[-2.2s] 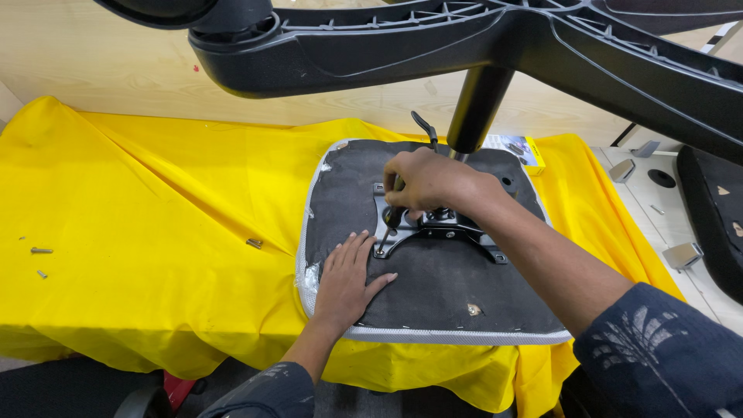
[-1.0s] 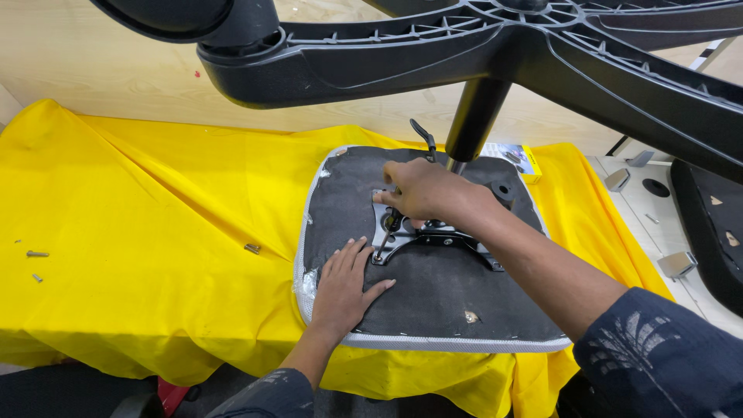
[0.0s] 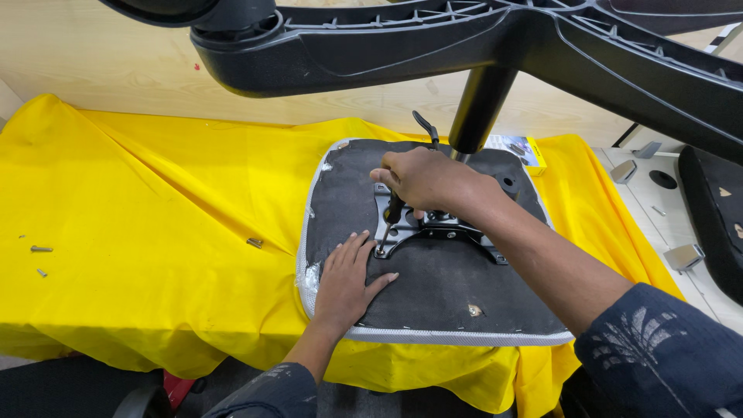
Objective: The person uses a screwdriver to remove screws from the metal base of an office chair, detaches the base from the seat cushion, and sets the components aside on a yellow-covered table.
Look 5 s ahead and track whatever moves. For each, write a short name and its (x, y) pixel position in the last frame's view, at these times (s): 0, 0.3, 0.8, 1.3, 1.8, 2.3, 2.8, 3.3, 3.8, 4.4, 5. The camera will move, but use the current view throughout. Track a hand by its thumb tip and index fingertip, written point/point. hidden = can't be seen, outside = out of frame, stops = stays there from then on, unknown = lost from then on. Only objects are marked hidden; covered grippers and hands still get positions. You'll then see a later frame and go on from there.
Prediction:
right hand: (382, 178)/(393, 184) (399, 199)/(384, 178) (393, 199)/(394, 179) (388, 196)/(404, 193) (364, 181)/(382, 184) (373, 170)/(372, 162) (385, 186)/(387, 181) (389, 207)/(378, 182) (385, 204)/(388, 176) (375, 182)/(387, 182) (383, 178)/(384, 179)

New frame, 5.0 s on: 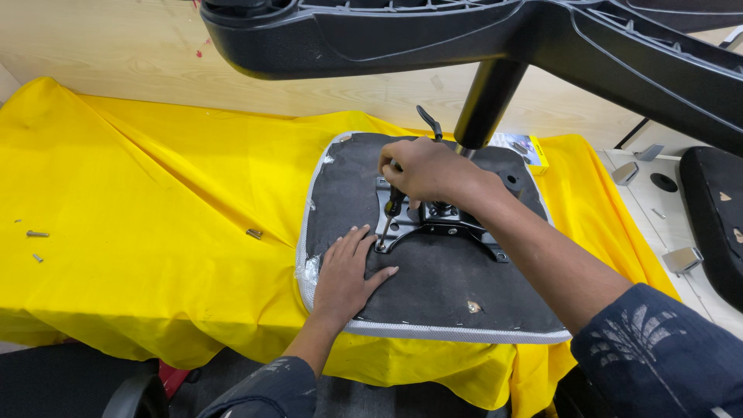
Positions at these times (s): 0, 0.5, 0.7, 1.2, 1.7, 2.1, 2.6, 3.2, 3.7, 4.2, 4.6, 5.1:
black and yellow screwdriver: (392, 206) (392, 205) (391, 205) (394, 208) (395, 207) (396, 205) (397, 209) (399, 212) (397, 208) (398, 211) (404, 203) (411, 203)
left hand: (396, 273)/(374, 238) (397, 273)/(375, 238) (397, 273)/(375, 238) (396, 273)/(374, 238) (396, 272)/(374, 237) (394, 273)/(374, 238) (396, 273)/(373, 239) (395, 272)/(373, 239) (396, 276)/(378, 240) (395, 283)/(382, 235) (401, 283)/(381, 233) (410, 288)/(385, 235)
right hand: (387, 173)/(388, 173) (378, 168)/(388, 169) (385, 191)/(371, 167) (382, 201)/(374, 164) (378, 193)/(386, 162) (404, 191)/(388, 168) (405, 197)/(383, 180) (395, 183)/(397, 177) (379, 172)/(407, 181) (385, 200)/(400, 180) (403, 180)/(399, 165) (405, 186)/(414, 170)

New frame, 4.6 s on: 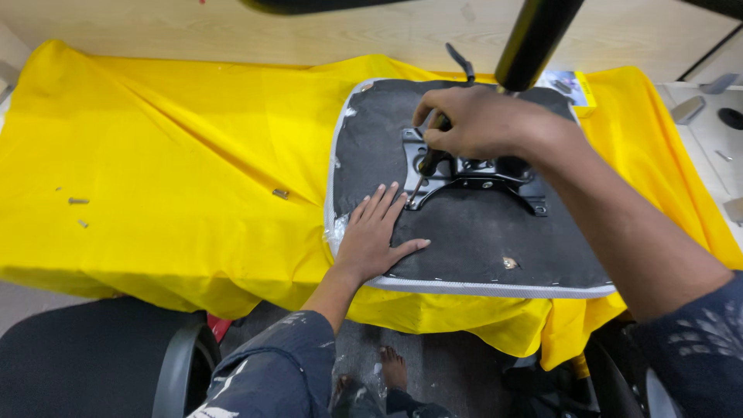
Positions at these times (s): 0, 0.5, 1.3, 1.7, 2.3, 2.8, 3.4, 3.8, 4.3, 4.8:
left hand: (424, 248)/(401, 196) (433, 253)/(406, 198) (434, 242)/(402, 193) (427, 236)/(402, 195) (424, 229)/(402, 196) stops
right hand: (427, 137)/(422, 119) (429, 143)/(439, 125) (417, 176)/(430, 158) (437, 177)/(433, 154) (430, 167)/(420, 117) (434, 147)/(436, 127) (429, 149)/(429, 123) (440, 149)/(426, 129) (428, 141)/(416, 106) (424, 119)/(444, 124)

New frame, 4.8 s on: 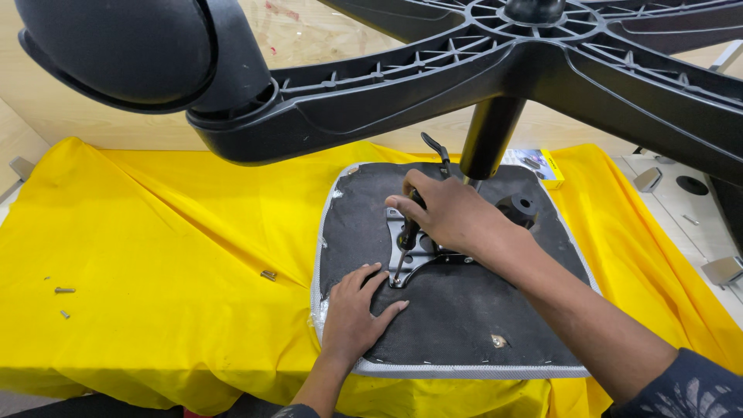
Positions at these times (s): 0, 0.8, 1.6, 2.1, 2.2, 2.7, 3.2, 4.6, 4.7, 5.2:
black and yellow screwdriver: (407, 237) (412, 242) (403, 239) (407, 241) (407, 239) (410, 242) (409, 242) (416, 249) (415, 249) (407, 247)
right hand: (398, 206)/(420, 208) (403, 206)/(424, 209) (399, 230)/(390, 196) (399, 232)/(399, 204) (397, 221)/(410, 212) (397, 213)/(409, 213) (397, 220)/(407, 214) (408, 225)/(401, 212) (419, 243)/(396, 211) (401, 240)/(403, 212)

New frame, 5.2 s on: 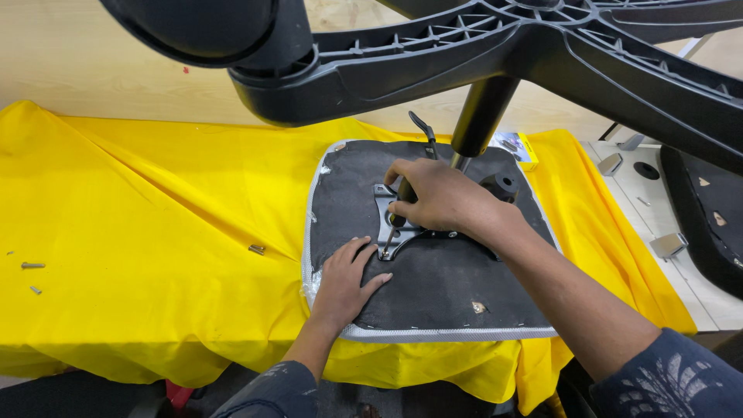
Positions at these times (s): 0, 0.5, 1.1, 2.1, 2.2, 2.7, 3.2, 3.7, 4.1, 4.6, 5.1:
black and yellow screwdriver: (398, 216) (390, 210) (390, 209) (403, 201) (404, 200) (404, 200) (408, 201) (404, 204) (404, 205) (401, 203) (395, 198)
right hand: (393, 209)/(394, 183) (388, 192)/(381, 150) (365, 179)/(385, 183) (392, 178)/(402, 170) (397, 173)/(401, 172) (401, 174)/(398, 166) (417, 172)/(413, 171) (404, 189)/(388, 173) (397, 185)/(388, 173) (404, 189)/(389, 173) (393, 190)/(374, 165)

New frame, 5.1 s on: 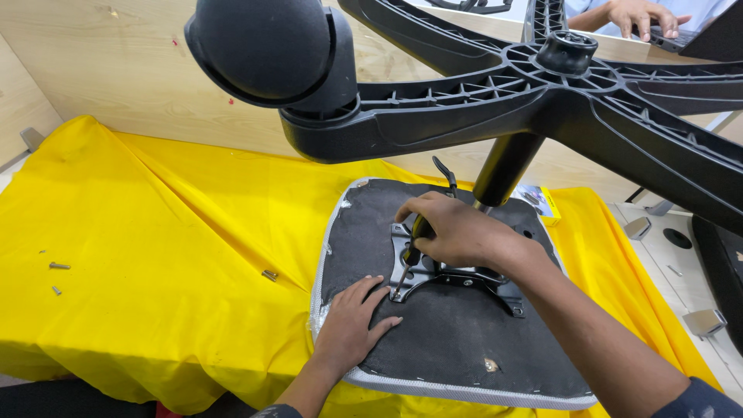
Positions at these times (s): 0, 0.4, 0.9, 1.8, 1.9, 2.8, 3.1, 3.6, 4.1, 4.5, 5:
black and yellow screwdriver: (413, 252) (419, 254) (419, 254) (413, 249) (414, 249) (415, 251) (419, 255) (427, 257) (428, 268) (440, 267) (441, 302)
small metal screw: (396, 297) (396, 297) (396, 297) (396, 297) (396, 297) (396, 297) (396, 297) (396, 297) (392, 298) (392, 298) (383, 280)
left hand: (398, 323)/(387, 288) (398, 321)/(385, 288) (396, 322)/(385, 288) (397, 319)/(385, 287) (398, 319)/(386, 286) (399, 319)/(386, 286) (399, 320)/(387, 287) (397, 316)/(389, 285) (390, 308)/(394, 293) (391, 304)/(390, 295) (383, 285)/(375, 282)
right hand: (411, 244)/(395, 216) (412, 233)/(404, 211) (419, 244)/(405, 207) (417, 240)/(403, 206) (403, 234)/(411, 208) (420, 243)/(418, 221) (412, 234)/(414, 228) (430, 239)/(434, 232) (427, 247)/(437, 245) (457, 275)/(440, 245) (458, 323)/(458, 301)

